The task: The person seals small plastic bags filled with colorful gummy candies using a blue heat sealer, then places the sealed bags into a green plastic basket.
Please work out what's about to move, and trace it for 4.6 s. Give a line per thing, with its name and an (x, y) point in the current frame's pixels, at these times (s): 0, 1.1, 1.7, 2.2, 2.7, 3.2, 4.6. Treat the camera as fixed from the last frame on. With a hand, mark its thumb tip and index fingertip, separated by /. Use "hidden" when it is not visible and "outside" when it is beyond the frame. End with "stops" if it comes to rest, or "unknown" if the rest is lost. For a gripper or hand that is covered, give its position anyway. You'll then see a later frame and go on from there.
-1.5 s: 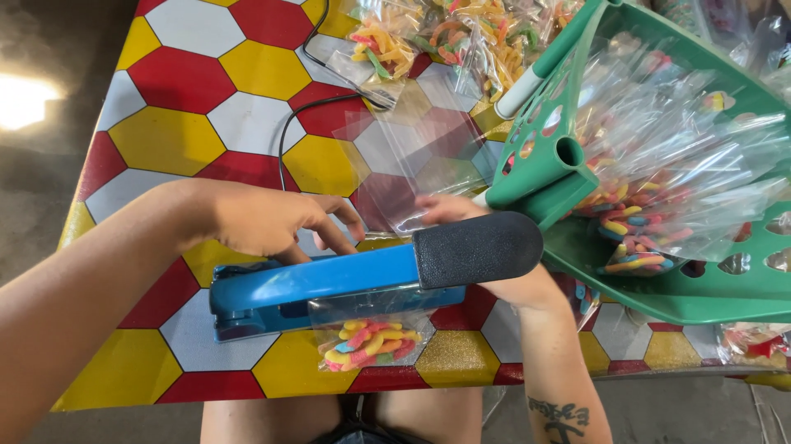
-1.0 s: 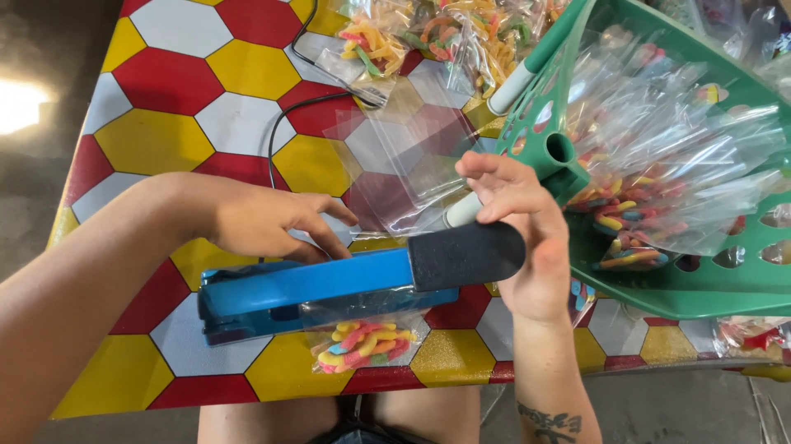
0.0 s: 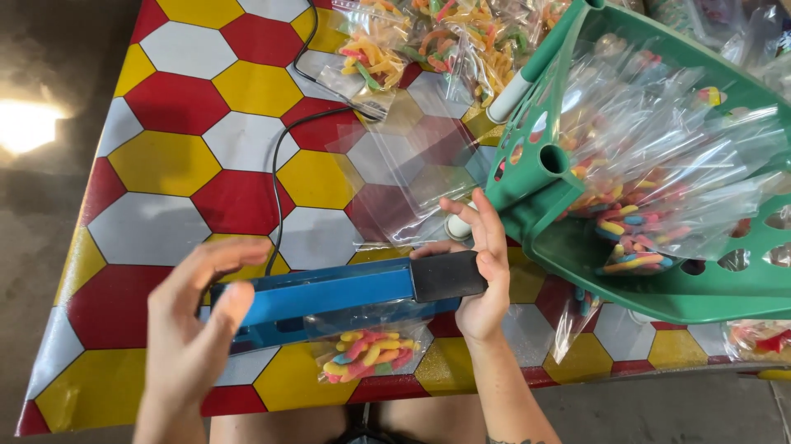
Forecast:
left hand: (249, 281)/(269, 251) (215, 363)/(137, 332) (231, 350)/(226, 278) (230, 350)/(224, 278) (229, 353)/(221, 279) (232, 350)/(225, 280) (225, 345)/(223, 277)
right hand: (484, 253)/(473, 194) (485, 258)/(455, 209) (490, 260)/(460, 216) (490, 262)/(457, 218) (490, 264)/(455, 219) (492, 261)/(441, 230) (328, 348)/(335, 303)

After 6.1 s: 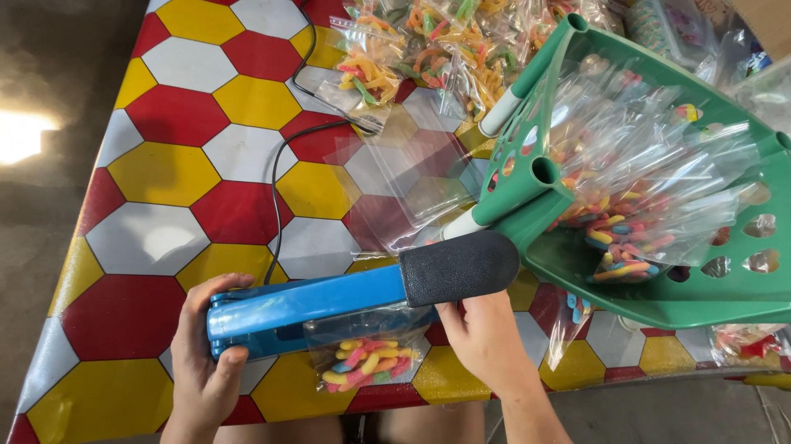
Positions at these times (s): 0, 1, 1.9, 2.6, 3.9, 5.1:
blue heat sealer: (344, 303) (343, 306) (343, 306) (343, 306) (343, 294) (250, 303)
small clear bag of gummy worms: (367, 356) (390, 412) (402, 421) hidden hidden hidden
left hand: (235, 348)/(233, 280) (350, 380)/(351, 373) (370, 378)/(359, 379) (429, 355)/(415, 342) (290, 326)/(268, 258) (200, 321)/(229, 257)
right hand: (435, 292)/(423, 263) (415, 380)/(409, 385) (414, 398)/(411, 400) outside (408, 282)/(413, 264) (246, 300)/(250, 253)

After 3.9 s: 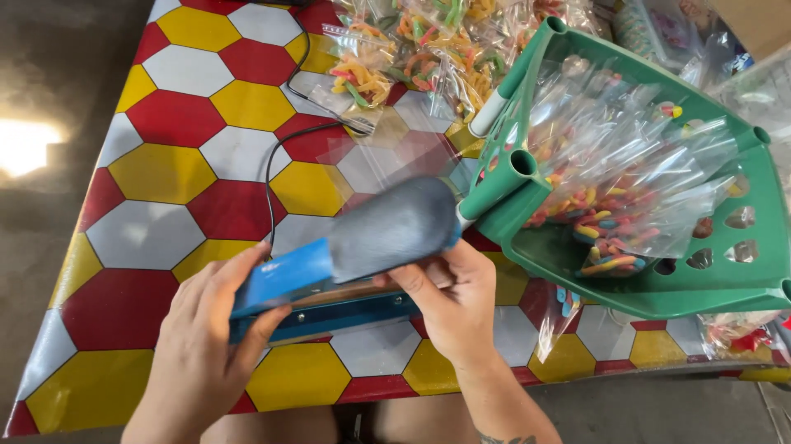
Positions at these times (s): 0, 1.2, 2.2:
blue heat sealer: (334, 281) (243, 281) (298, 276)
left hand: (284, 313)/(262, 248) (196, 301)/(224, 244) (253, 289)/(261, 242)
right hand: (395, 268)/(400, 252) (236, 269)/(239, 224) (344, 244)/(346, 213)

